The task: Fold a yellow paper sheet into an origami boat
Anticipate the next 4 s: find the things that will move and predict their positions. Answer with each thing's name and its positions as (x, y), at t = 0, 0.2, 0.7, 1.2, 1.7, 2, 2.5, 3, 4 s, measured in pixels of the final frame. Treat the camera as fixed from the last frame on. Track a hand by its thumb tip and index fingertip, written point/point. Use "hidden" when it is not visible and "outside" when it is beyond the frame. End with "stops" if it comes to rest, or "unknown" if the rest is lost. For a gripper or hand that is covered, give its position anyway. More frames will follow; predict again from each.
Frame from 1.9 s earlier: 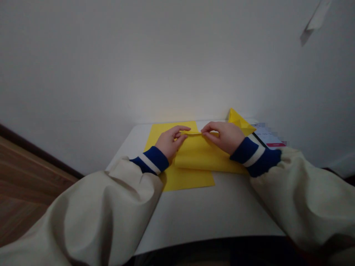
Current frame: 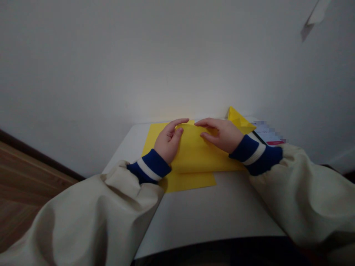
yellow paper sheet: (202, 150) (200, 148) (196, 144) (200, 146) (201, 151) stops
left hand: (183, 129)/(187, 122) (178, 128)/(181, 124) (170, 127)/(172, 121) (173, 129)/(176, 125) (174, 137)/(177, 137) (174, 136)/(177, 136) (175, 136)/(177, 137) (174, 137)/(177, 138) (183, 149)/(180, 139)
right hand: (203, 133)/(195, 126) (206, 135)/(199, 125) (219, 128)/(213, 123) (221, 128)/(217, 127) (218, 133)/(214, 134) stops

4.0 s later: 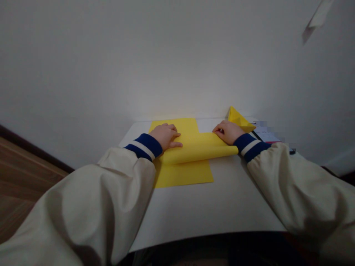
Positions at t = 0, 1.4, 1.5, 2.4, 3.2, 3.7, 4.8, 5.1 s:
left hand: (182, 145)/(179, 136) (185, 150)/(187, 137) (186, 151)/(187, 137) (186, 161)/(187, 136) (179, 169)/(184, 138) (190, 158)/(184, 138) (194, 159)/(194, 140) (195, 162)/(196, 139)
right hand: (216, 132)/(214, 133) (203, 151)/(207, 140) (203, 152)/(207, 140) (206, 159)/(206, 140) (208, 162)/(205, 139) (208, 163)/(204, 139) (206, 161)/(199, 139) (205, 163)/(197, 141)

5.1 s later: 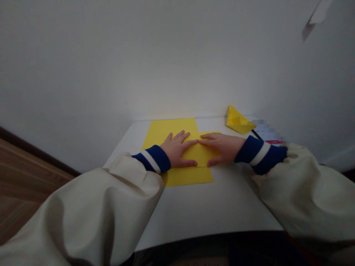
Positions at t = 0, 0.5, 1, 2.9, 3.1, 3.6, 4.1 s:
yellow paper sheet: (198, 150) (197, 148) (197, 149) (191, 141) (193, 140) (198, 140) (199, 138)
left hand: (196, 165)/(198, 141) (197, 168)/(198, 139) (187, 171)/(191, 140) (172, 158)/(181, 141) (183, 157)/(183, 141) (195, 154)/(192, 148) (198, 153)/(193, 148)
right hand: (207, 166)/(198, 143) (204, 166)/(201, 168) (213, 169)/(210, 168) (220, 152)/(225, 152) (216, 152)/(213, 150) (209, 153)/(207, 149) (208, 149)/(208, 149)

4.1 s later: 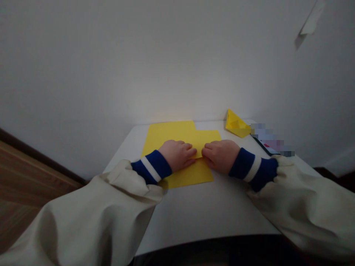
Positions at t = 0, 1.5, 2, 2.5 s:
yellow paper sheet: (197, 146) (194, 150) (198, 152) (199, 157)
left hand: (197, 161)/(192, 155) (178, 145)/(169, 128) (173, 141)/(178, 134) (179, 141)/(178, 136)
right hand: (206, 157)/(207, 157) (210, 146)/(204, 142) (213, 139)/(218, 124) (215, 141)/(216, 136)

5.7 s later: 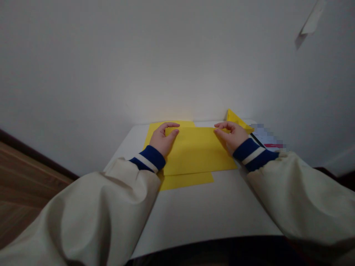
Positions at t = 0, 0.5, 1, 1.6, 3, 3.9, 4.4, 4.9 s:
yellow paper sheet: (198, 150) (199, 151) (199, 153) (200, 158) (200, 157) (201, 155) (199, 160) (200, 161)
right hand: (215, 130)/(217, 131) (215, 130)/(219, 131) (214, 131)/(220, 130) (208, 134)/(214, 134) (215, 137)/(214, 136) (211, 135)/(211, 136) (207, 139)/(209, 142) (206, 139)/(209, 140)

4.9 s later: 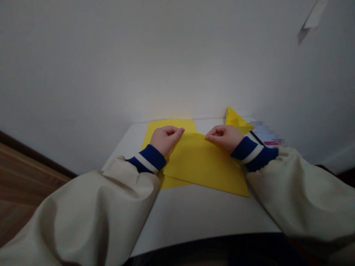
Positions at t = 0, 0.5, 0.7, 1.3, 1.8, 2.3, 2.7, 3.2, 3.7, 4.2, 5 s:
yellow paper sheet: (200, 160) (199, 160) (199, 160) (201, 162) (202, 165) (200, 158) (201, 160) (202, 162) (200, 156) (198, 147) (199, 140)
left hand: (184, 130)/(182, 137) (183, 133)/(186, 129) (184, 134)/(187, 129) (180, 134)/(191, 129) (191, 137)/(192, 137) (182, 132)/(183, 134) (187, 139)/(189, 136) (188, 142)/(189, 139) (186, 138)/(185, 136) (181, 130)/(168, 114) (184, 145)/(187, 138)
right hand: (205, 137)/(209, 139) (206, 137)/(208, 136) (206, 136)/(205, 136) (205, 137)/(202, 138) (202, 140)/(198, 138) (209, 137)/(205, 134) (208, 136)/(206, 135) (207, 138)/(209, 138) (211, 135)/(211, 131) (220, 125)/(221, 124) (215, 144)/(211, 141)

